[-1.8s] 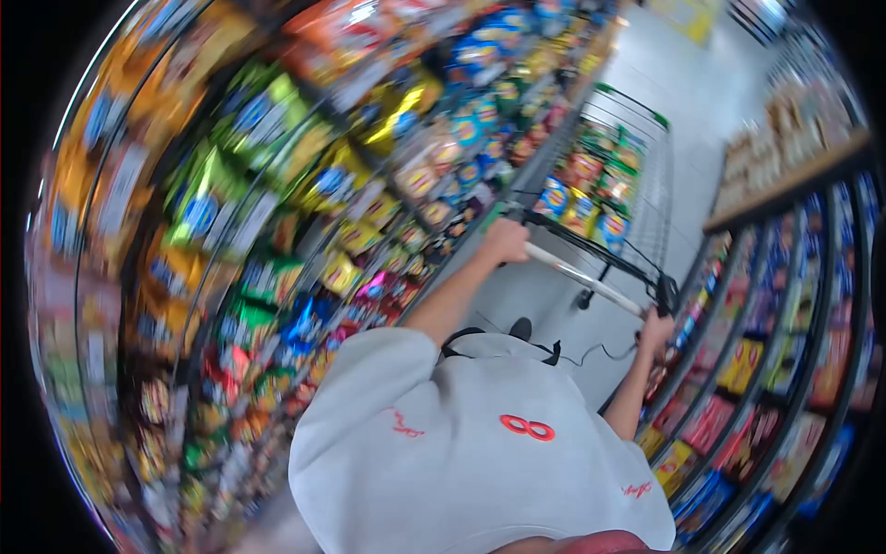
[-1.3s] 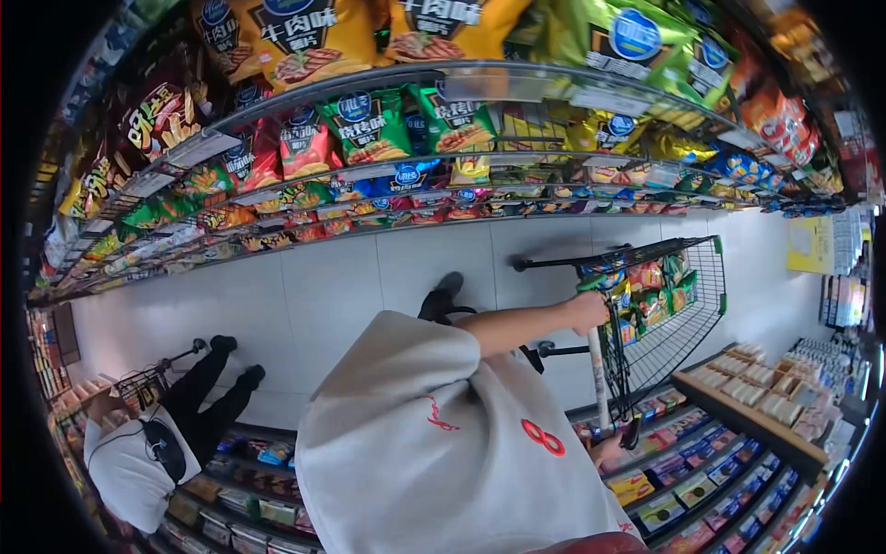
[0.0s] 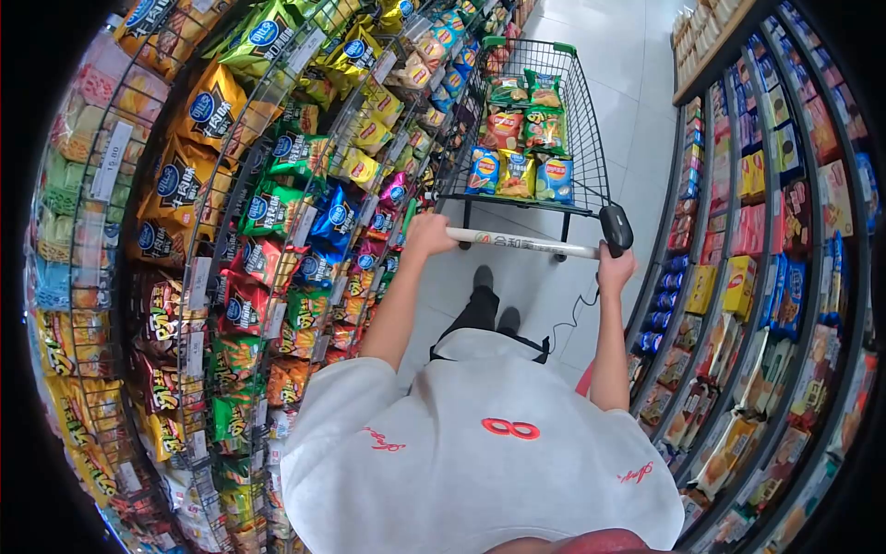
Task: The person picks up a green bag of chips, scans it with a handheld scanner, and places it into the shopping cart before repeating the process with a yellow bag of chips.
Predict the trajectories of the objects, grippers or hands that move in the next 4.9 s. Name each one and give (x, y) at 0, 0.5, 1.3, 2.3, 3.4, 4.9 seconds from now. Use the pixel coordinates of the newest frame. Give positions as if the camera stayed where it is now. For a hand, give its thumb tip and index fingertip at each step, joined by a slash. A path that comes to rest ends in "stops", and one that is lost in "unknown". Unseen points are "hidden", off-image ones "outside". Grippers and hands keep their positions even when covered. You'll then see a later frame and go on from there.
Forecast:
shopping cart with green trim: (526, 145) (498, 171) (463, 190) (455, 190) (367, 219) (483, 179)
black handheld barcode scanner: (615, 230) (602, 281) (570, 312) (550, 310) (383, 309) (538, 309)
green bag of chips: (273, 212) (273, 212) (270, 211) (273, 219) (291, 300) (459, 200)
left hand: (454, 239)/(446, 232) (437, 288)/(429, 277) (261, 222)/(243, 230) (248, 252)/(242, 243) (246, 259)/(256, 258) (446, 192)/(441, 190)
right hand: (604, 243)/(615, 240) (586, 294)/(595, 291) (552, 318)/(554, 320) (535, 315)/(540, 319) (376, 336)/(380, 315) (521, 318)/(524, 314)

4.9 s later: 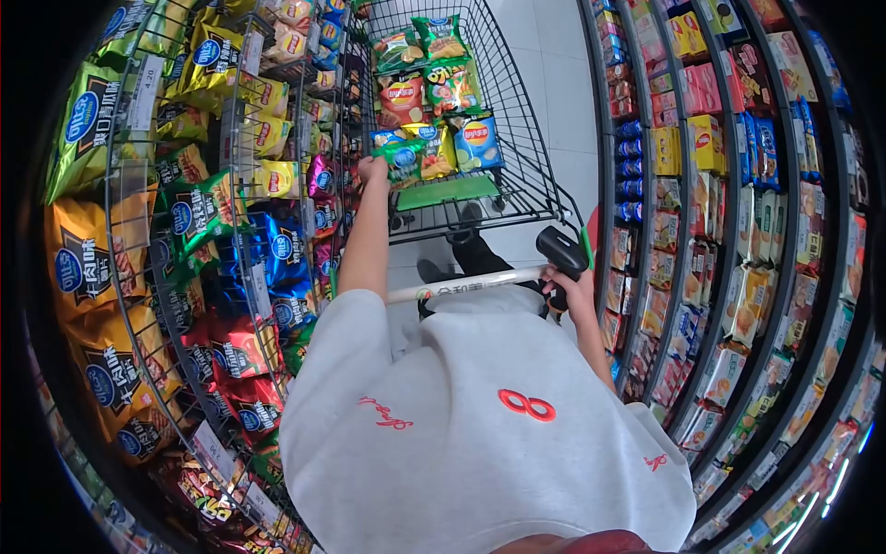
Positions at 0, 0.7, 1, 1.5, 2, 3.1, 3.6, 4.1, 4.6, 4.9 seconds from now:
shopping cart with green trim: (450, 138) (436, 111) (449, 70) (465, 20) outside outside outside outside outside outside
black handheld barcode scanner: (562, 253) (571, 244) (579, 214) (580, 122) (584, 24) outside outside outside outside outside
green bag of chips: (400, 159) outside stops
left hand: (382, 156)/(375, 157) (405, 254)/(401, 258) (410, 223)/(406, 233) (412, 128)/(404, 140) (396, 38)/(388, 53) outside outside outside outside outside
right hand: (550, 271)/(548, 264) (559, 261)/(556, 253) (569, 229)/(565, 219) (574, 134)/(566, 128) (574, 26)/(568, 33) outside outside outside outside outside

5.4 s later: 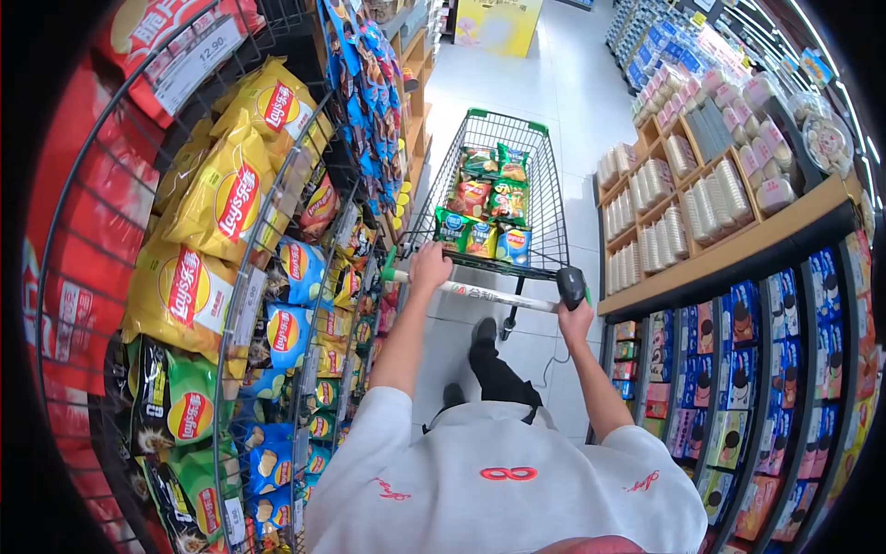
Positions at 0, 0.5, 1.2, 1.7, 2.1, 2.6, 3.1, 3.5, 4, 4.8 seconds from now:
shopping cart with green trim: (494, 205) (508, 157) (514, 132) (513, 147) (494, 184) (464, 243) (466, 319) (478, 367) (481, 409) (457, 471)
black handheld barcode scanner: (570, 287) (577, 232) (565, 190) (564, 211) (560, 255) (553, 317) (551, 372) (566, 416) (562, 464) (548, 509)
left hand: (445, 257)/(440, 249) (459, 209)/(454, 202) (462, 167)/(455, 162) (453, 187)/(448, 181) (437, 231)/(432, 223) (419, 301)/(411, 293) (414, 368)/(402, 354) (432, 427)/(417, 417) (429, 458)/(414, 449) (420, 498)/(407, 491)
right hand: (564, 299)/(569, 300) (571, 240)/(575, 242) (560, 199)/(566, 204) (556, 220)/(563, 225) (553, 268)/(559, 267) (547, 331)/(551, 330) (545, 384)/(548, 383) (562, 431)/(564, 430) (555, 477)/(555, 472) (541, 517)/(543, 515)

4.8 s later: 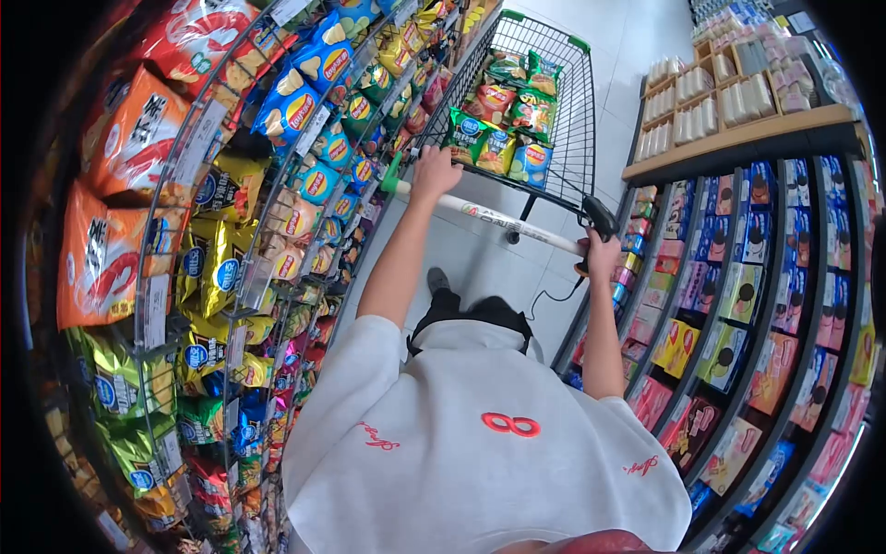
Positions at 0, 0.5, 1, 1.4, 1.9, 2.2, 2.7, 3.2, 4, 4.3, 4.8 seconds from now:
shopping cart with green trim: (519, 122) (522, 171) (506, 288) (471, 345) (393, 422) (370, 440) (355, 481) (356, 518) (326, 545) (323, 552) outside
black handheld barcode scanner: (598, 219) (577, 271) (542, 381) (511, 438) (471, 485) (449, 493) (413, 520) (391, 542) outside outside outside
left hand: (460, 166)/(446, 160) (440, 218)/(422, 201) (411, 323)/(396, 310) (391, 390)/(379, 379) (356, 433)/(350, 424) (343, 450)/(337, 439) (320, 476)/(316, 468) (313, 504)/(307, 495) (298, 533)/(294, 527) (296, 538)/(292, 532) (292, 544)/(288, 538)
right hand: (590, 228)/(590, 232) (566, 282)/(568, 285) (532, 390)/(538, 388) (501, 447)/(507, 442) (462, 487)/(464, 485) (444, 496)/(446, 494) (407, 524)/(411, 520) (385, 546)/(396, 543) outside outside outside

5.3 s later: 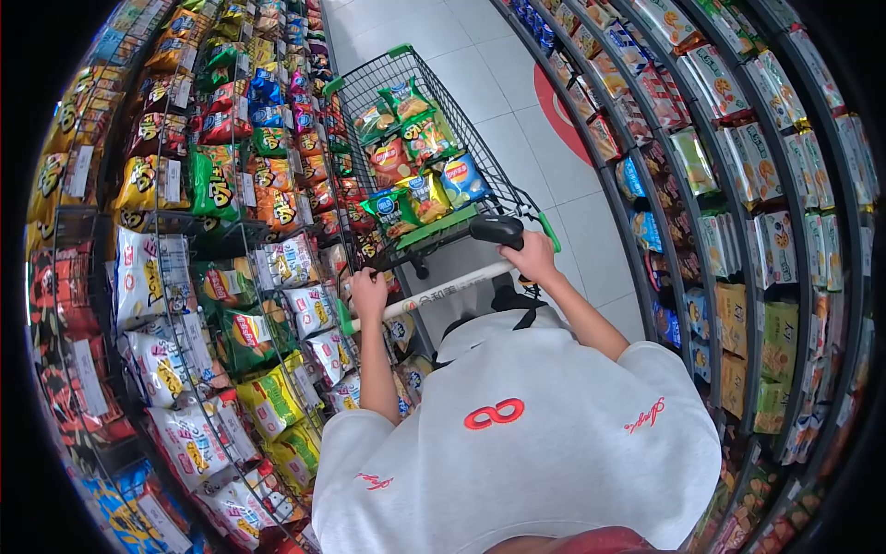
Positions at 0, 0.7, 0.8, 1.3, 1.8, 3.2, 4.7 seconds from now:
shopping cart with green trim: (419, 166) (433, 272) (435, 284) (451, 311) (460, 310) (378, 114) (331, 17)
black handheld barcode scanner: (498, 231) (543, 334) (549, 346) (552, 388) (550, 381) (471, 153) (396, 28)
left hand: (380, 274)/(373, 273) (408, 362)/(401, 358) (415, 373)/(408, 369) (432, 406)/(418, 401) (432, 397)/(416, 393) (363, 204)/(347, 208) (312, 73)/(304, 79)
right hand: (499, 250)/(509, 240) (540, 351)/(544, 346) (547, 363)/(550, 358) (551, 404)/(555, 396) (547, 399)/(556, 390) (472, 167)/(481, 169) (395, 35)/(400, 37)

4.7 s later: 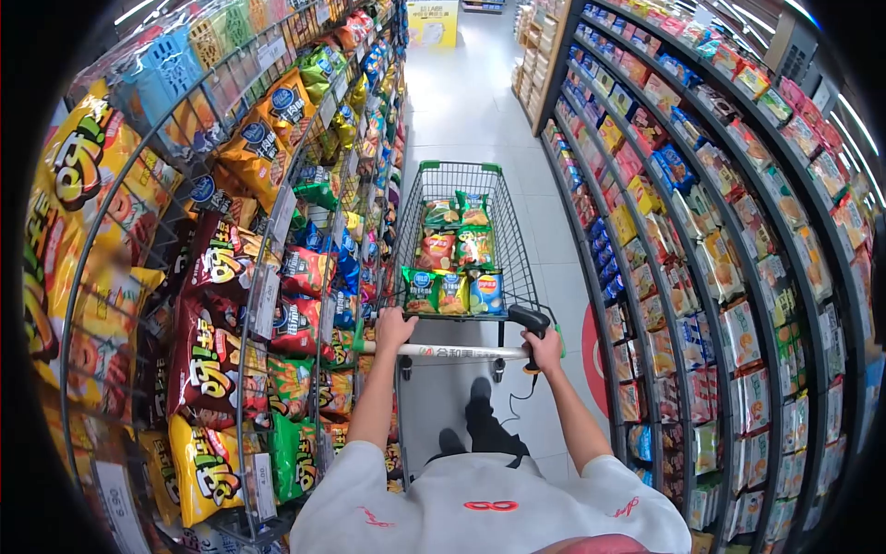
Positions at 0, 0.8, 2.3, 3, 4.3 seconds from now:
shopping cart with green trim: (461, 252) (464, 202) (452, 152) stops
black handheld barcode scanner: (529, 321) (530, 239) (506, 152) (510, 153) (467, 132)
yellow bag of chips: (343, 125) (343, 125) (343, 125) (347, 120) (392, 153)
left hand: (417, 319)/(402, 315) (432, 245)/(419, 244) (423, 157)/(419, 156) (339, 118)/(330, 129) (376, 123)/(382, 121)
right hand: (525, 333)/(527, 334) (529, 248)/(532, 251) (505, 157)/(506, 160) (510, 158)/(511, 161) (468, 137)/(467, 139)

